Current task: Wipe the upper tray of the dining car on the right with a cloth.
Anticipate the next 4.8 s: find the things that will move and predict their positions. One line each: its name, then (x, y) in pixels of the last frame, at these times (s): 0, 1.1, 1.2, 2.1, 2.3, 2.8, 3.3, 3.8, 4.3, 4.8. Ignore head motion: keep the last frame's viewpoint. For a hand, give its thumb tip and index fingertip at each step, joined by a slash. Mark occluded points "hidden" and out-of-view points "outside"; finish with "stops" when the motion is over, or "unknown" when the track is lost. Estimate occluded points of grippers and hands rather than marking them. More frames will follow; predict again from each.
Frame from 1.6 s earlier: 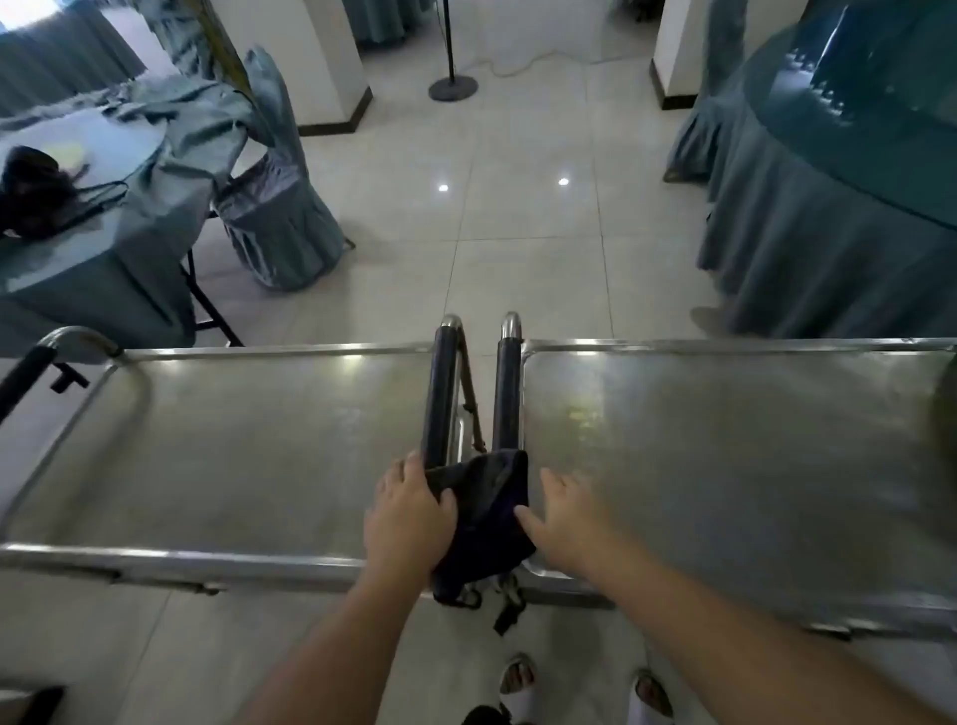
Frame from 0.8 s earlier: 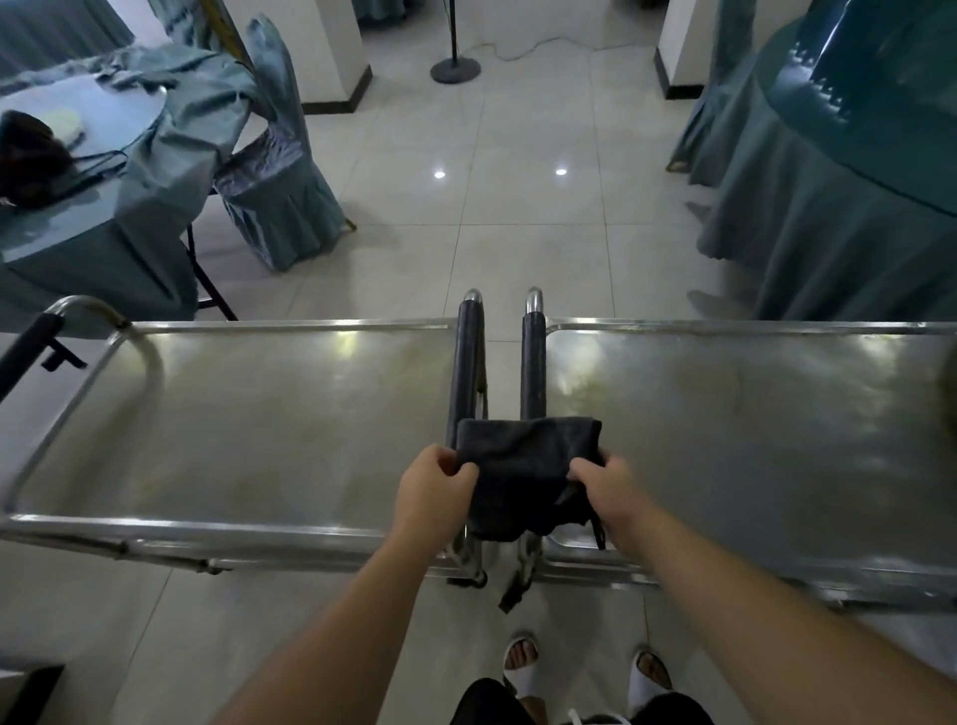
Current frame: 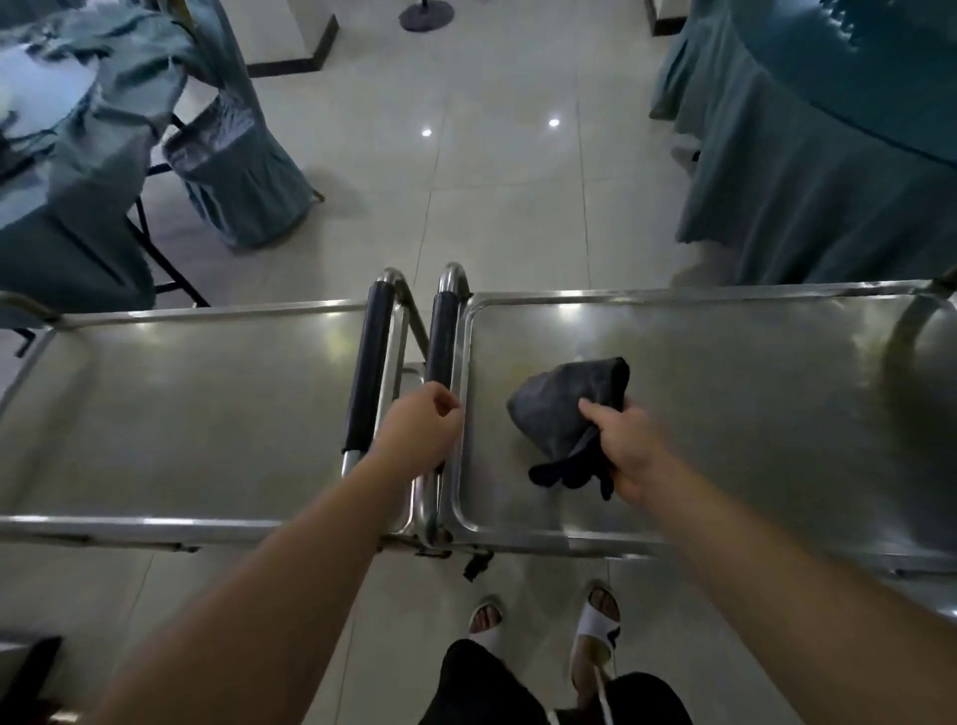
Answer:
dark gray cleaning cloth: (568, 416) (502, 405) (497, 367) (542, 504) (559, 455) (545, 327) (605, 501) (609, 352) (624, 397) (673, 438)
left hand: (457, 409)/(457, 406) (470, 355)/(450, 319) (469, 356)/(448, 321) (469, 355)/(450, 319) (477, 356)/(451, 319) (479, 358)/(458, 321) stops
right hand: (578, 398)/(575, 390) (449, 421)/(465, 376) (458, 378)/(468, 343) (504, 520)/(507, 475) (521, 460)/(525, 422) (511, 334)/(514, 307) (568, 518)/(566, 472) (576, 359)/(575, 328) (590, 408)/(590, 375) (646, 456)/(634, 416)

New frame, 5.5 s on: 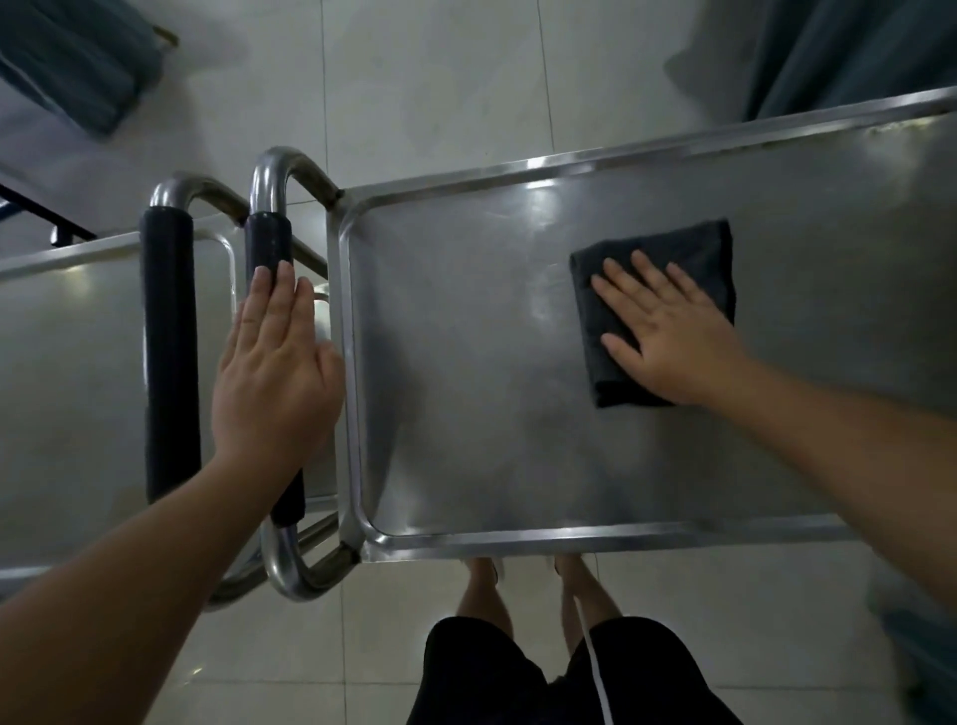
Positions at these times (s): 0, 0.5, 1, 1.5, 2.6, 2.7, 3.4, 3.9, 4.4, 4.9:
dark gray cleaning cloth: (655, 311) (700, 420) (683, 213) (725, 476) (629, 407) (513, 424) (720, 319) (384, 347) (720, 229) (372, 255)
right hand: (606, 336)/(602, 277) (658, 445)/(641, 381) (624, 225)/(629, 172) (665, 484)/(679, 423) (573, 398)/(622, 355) (461, 420)/(497, 367) (661, 302)/(697, 261) (331, 372)/(331, 310) (660, 214)/(697, 174) (320, 265)/(328, 218)

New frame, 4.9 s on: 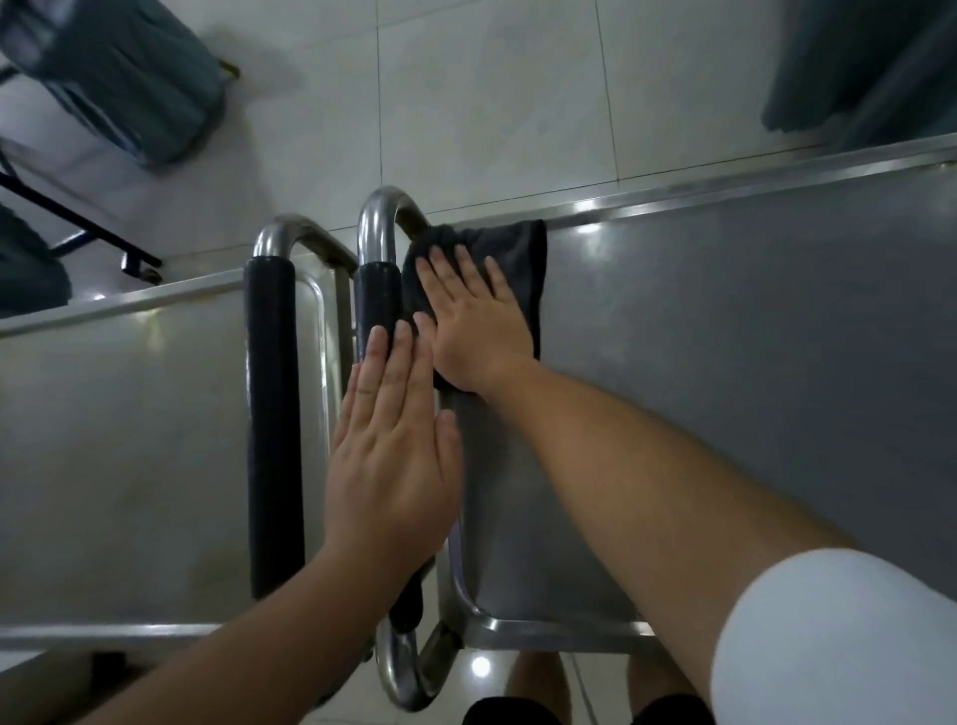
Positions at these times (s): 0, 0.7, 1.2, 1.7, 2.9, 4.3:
dark gray cleaning cloth: (474, 299) (776, 206) (483, 312) (506, 552) (840, 558) outside
left hand: (439, 408)/(412, 337) (442, 409)/(416, 339) (440, 399)/(409, 332) (437, 400)/(416, 329) (698, 509)/(670, 448) (726, 433)/(682, 378)
right hand: (420, 313)/(426, 259) (709, 177)/(749, 154) (422, 341)/(432, 276) (462, 606)/(443, 541) (755, 588)/(749, 517) (948, 533)/(947, 459)

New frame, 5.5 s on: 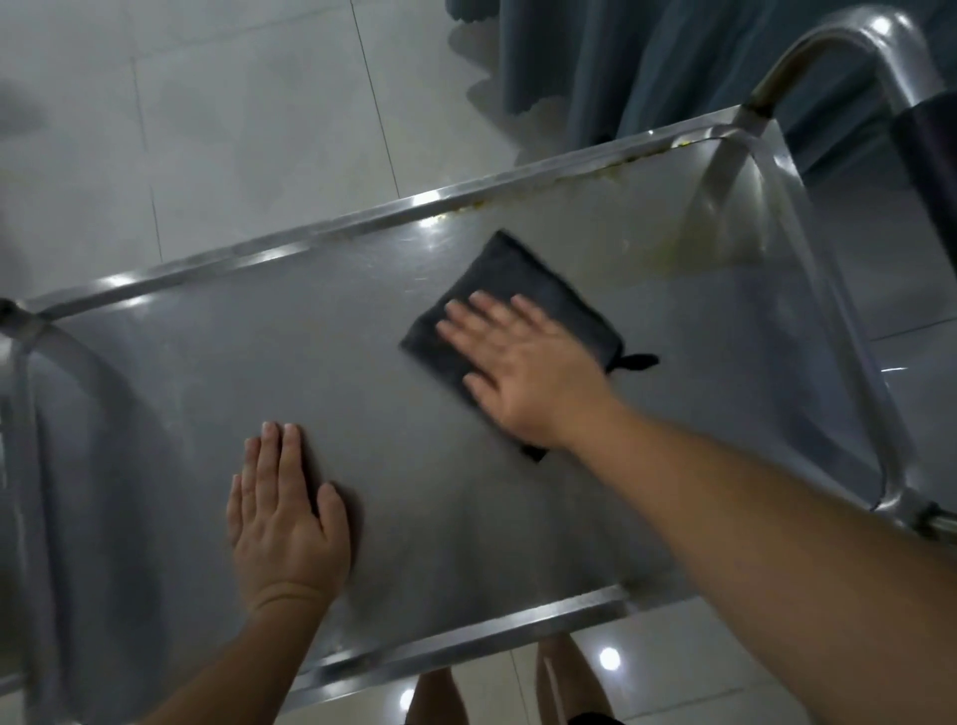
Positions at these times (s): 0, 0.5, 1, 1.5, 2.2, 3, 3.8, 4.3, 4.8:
dark gray cleaning cloth: (513, 338) (551, 293) (472, 239) (650, 233) (522, 211) (658, 200) (734, 173) (836, 401) (783, 421)
left hand: (320, 486)/(280, 431) (322, 485)/(280, 431) (321, 487)/(280, 431) (317, 482)/(282, 430) (372, 408)/(334, 363) (379, 411)/(338, 360) stops
right hand: (471, 374)/(451, 318) (490, 276)/(525, 226) (427, 275)/(413, 221) (588, 223)/(613, 171) (478, 235)/(460, 177) (609, 215)/(618, 163) (684, 171)/(703, 114) (790, 399)/(821, 343) (729, 446)/(721, 380)

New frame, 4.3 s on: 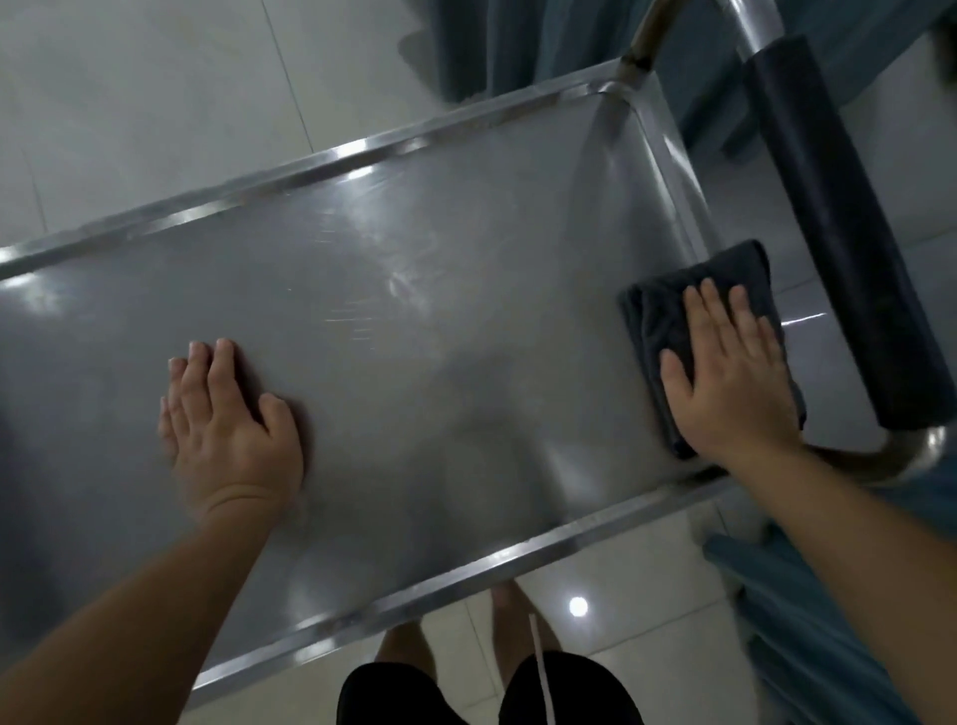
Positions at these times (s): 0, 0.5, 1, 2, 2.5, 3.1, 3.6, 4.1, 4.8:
dark gray cleaning cloth: (712, 348) (666, 371) (549, 146) (571, 419) (406, 180) (397, 433) (277, 262) (340, 511) (309, 473)
left hand: (261, 400)/(214, 347) (268, 399)/(214, 348) (266, 398)/(214, 346) (160, 425)/(126, 375) (170, 428)/(131, 377) (175, 430)/(135, 379) (172, 428)/(135, 376) (152, 437)/(128, 380) (153, 444)/(132, 376)
right hand: (671, 350)/(701, 294) (619, 400)/(611, 337) (494, 162)/(505, 102) (532, 461)/(517, 395) (350, 192)/(363, 128) (360, 487)/(340, 422) (227, 304)/(232, 237) (315, 569)/(282, 509) (253, 575)/(265, 460)

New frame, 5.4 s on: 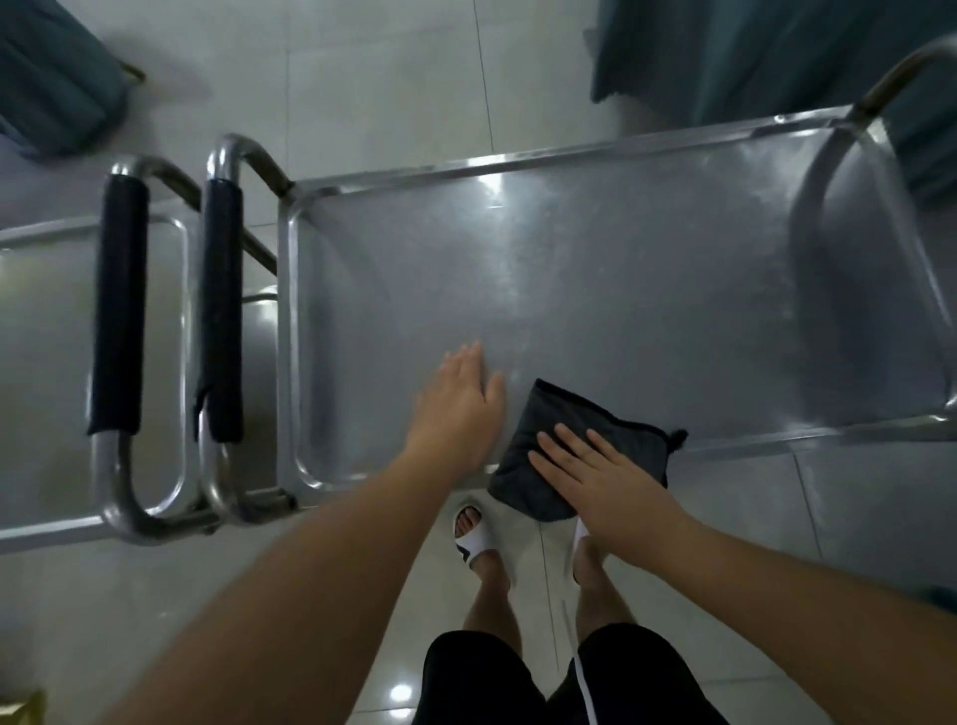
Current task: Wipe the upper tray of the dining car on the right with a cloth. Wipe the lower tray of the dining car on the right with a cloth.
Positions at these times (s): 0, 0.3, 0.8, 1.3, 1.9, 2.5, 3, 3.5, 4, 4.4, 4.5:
dark gray cleaning cloth: (579, 448) (568, 469) (556, 614) outside outside (448, 637) (444, 495) (379, 469) (465, 450) (511, 423) (469, 416)
left hand: (495, 374)/(473, 345) (486, 474)/(471, 437) (458, 609)/(436, 551) outside outside (345, 688)/(338, 641) (353, 520)/(338, 513) (342, 478)/(342, 484) (346, 468)/(354, 471) stops
right hand: (577, 490)/(534, 446) (580, 513)/(530, 459) (584, 628)/(546, 619) outside outside (464, 664)/(447, 617) (458, 527)/(445, 483) (377, 474)/(359, 454) (440, 458)/(438, 424) (475, 418)/(494, 388) (434, 414)/(449, 381)

